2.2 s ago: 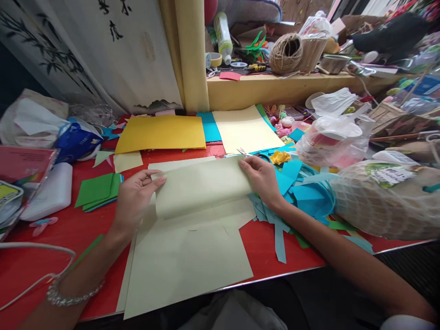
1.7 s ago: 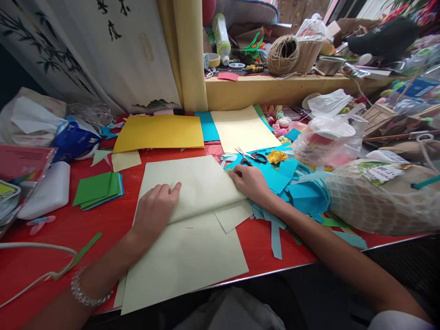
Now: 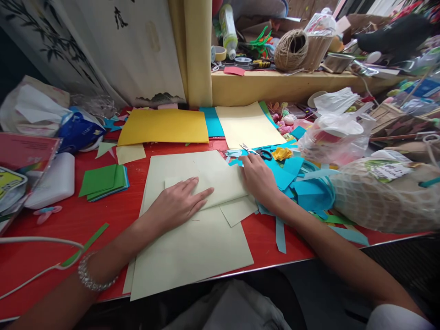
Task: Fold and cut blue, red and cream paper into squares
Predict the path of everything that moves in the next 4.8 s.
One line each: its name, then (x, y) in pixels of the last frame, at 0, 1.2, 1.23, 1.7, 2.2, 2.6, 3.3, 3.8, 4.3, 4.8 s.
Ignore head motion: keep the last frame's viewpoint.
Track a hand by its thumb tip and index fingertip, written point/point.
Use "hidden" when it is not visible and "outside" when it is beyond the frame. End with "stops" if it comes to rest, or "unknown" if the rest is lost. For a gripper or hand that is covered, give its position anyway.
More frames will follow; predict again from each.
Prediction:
folded cream paper sheet: (206, 188) (204, 190) (204, 190) (204, 191) (202, 193) (203, 191) (204, 195) (212, 166) (213, 165) (216, 167)
left hand: (202, 201)/(212, 189) (225, 221)/(231, 205) (220, 221)/(227, 205) (160, 237)/(167, 218) (163, 221)/(166, 216) (173, 189)/(161, 177) (183, 188)/(177, 184) (179, 161)/(173, 152) (173, 157)/(169, 155) (176, 160)/(173, 160)
right hand: (240, 166)/(238, 166) (249, 218)/(235, 204) (250, 218)/(235, 203) (254, 212)/(236, 201) (249, 213)/(236, 203) (248, 216)/(237, 205) (242, 201)/(237, 198) (249, 155)/(240, 152) (259, 150)/(250, 149) (260, 150)/(252, 149)

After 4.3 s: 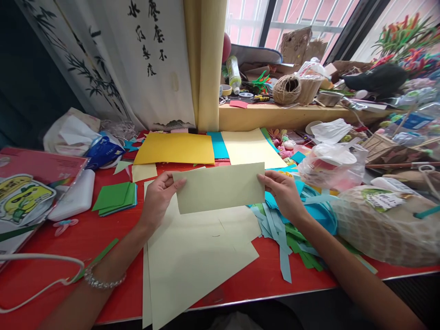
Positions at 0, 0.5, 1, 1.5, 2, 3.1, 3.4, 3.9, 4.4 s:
folded cream paper sheet: (221, 187) (223, 189) (215, 169) (214, 191) (223, 194) stops
left hand: (187, 179)/(183, 177) (188, 181)/(186, 181) (184, 179)/(177, 180) (195, 190)/(190, 192) (188, 183)/(184, 187) stops

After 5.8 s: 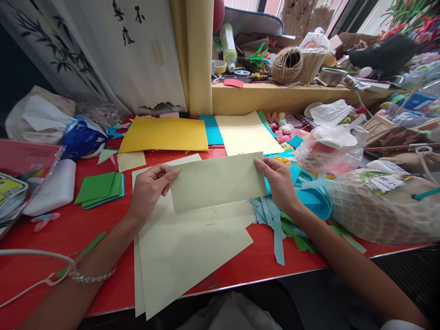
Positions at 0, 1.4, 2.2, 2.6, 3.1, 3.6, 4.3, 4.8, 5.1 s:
folded cream paper sheet: (217, 181) (210, 192) (209, 194) (210, 193) (214, 196) (217, 181) (223, 182) (220, 227) (220, 235)
left hand: (178, 171)/(173, 178) (174, 187)/(182, 192) (196, 203)/(221, 211) (198, 202)/(215, 204) (196, 187)/(192, 187) (203, 189)/(205, 189) (209, 201)/(208, 196) (196, 181)/(195, 174) (203, 198)/(205, 193)
right hand: (257, 160)/(250, 163) (241, 176)/(242, 182) (242, 177)/(241, 182) (243, 176)/(240, 181) (246, 171)/(244, 176) (238, 176)/(229, 176) (237, 179)/(228, 174) (225, 209)/(221, 211) (219, 201)/(212, 209)

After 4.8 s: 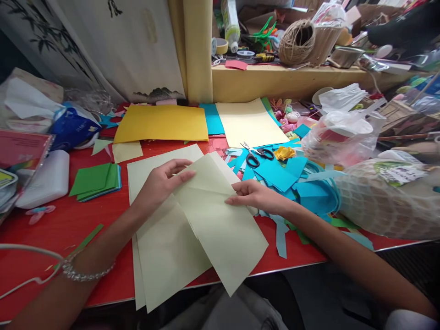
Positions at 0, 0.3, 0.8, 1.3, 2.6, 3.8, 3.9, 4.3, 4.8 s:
folded cream paper sheet: (220, 220) (220, 228) (211, 229) (177, 251) (185, 235) (211, 209) (211, 209) (213, 208) (214, 206)
small cream paper piece: (225, 172) (225, 172) (225, 172) (226, 191) (216, 185) (231, 223) (229, 222) (229, 223) (232, 224)
left hand: (195, 172)/(193, 164) (203, 190)/(205, 185) (181, 172)/(184, 170) (149, 159)/(145, 165) (172, 186)/(168, 184) (180, 167)/(180, 158) (180, 167)/(181, 156) (178, 165)/(177, 157) (175, 163)/(171, 158)
right hand: (226, 202)/(222, 204) (220, 194)/(212, 201) (230, 177)/(226, 202) (229, 189)/(241, 189) (231, 187)/(225, 170) (214, 181)/(208, 182) (214, 181)/(209, 182) (217, 177)/(212, 179) (219, 176)/(216, 182)

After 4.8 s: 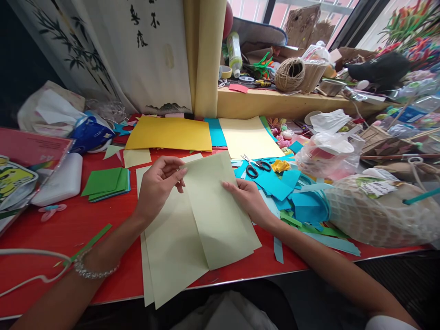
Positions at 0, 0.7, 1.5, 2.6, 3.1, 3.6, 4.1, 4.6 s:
folded cream paper sheet: (219, 209) (224, 197) (226, 222) (228, 222) (224, 224) (222, 224) (224, 223) (225, 227)
small cream paper piece: (236, 225) (189, 197) (174, 225) stops
left hand: (187, 170)/(184, 166) (174, 171)/(173, 165) (204, 186)/(200, 179) (201, 186)/(191, 189) (200, 183)/(189, 178) (196, 181)/(187, 172) (207, 187)/(205, 183) (199, 180)/(205, 187)
right hand: (224, 183)/(220, 189) (237, 171)/(227, 175) (239, 175)/(234, 184) (239, 178)/(235, 186) (238, 180)/(236, 191) (238, 181)/(233, 190) (241, 178)/(236, 186) (239, 178)/(232, 184)

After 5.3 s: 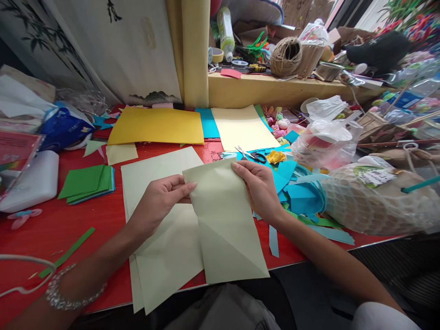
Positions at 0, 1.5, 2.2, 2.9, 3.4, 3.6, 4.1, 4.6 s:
folded cream paper sheet: (226, 221) (204, 164) (216, 147) (209, 197) (209, 227) (211, 226) (208, 218) (208, 223)
left hand: (196, 182)/(199, 188) (187, 176)/(189, 176) (180, 165)/(195, 172) (193, 184)/(187, 161) (189, 176)/(186, 185) (189, 175)/(188, 180) (184, 171)/(186, 173) (182, 169)/(187, 173)
right hand: (234, 164)/(225, 167) (178, 94)/(190, 100) (186, 162)/(191, 166) (236, 147)/(228, 156) (216, 178)/(207, 176) (217, 176)/(208, 173) (224, 164)/(214, 169) (222, 170)/(216, 174)

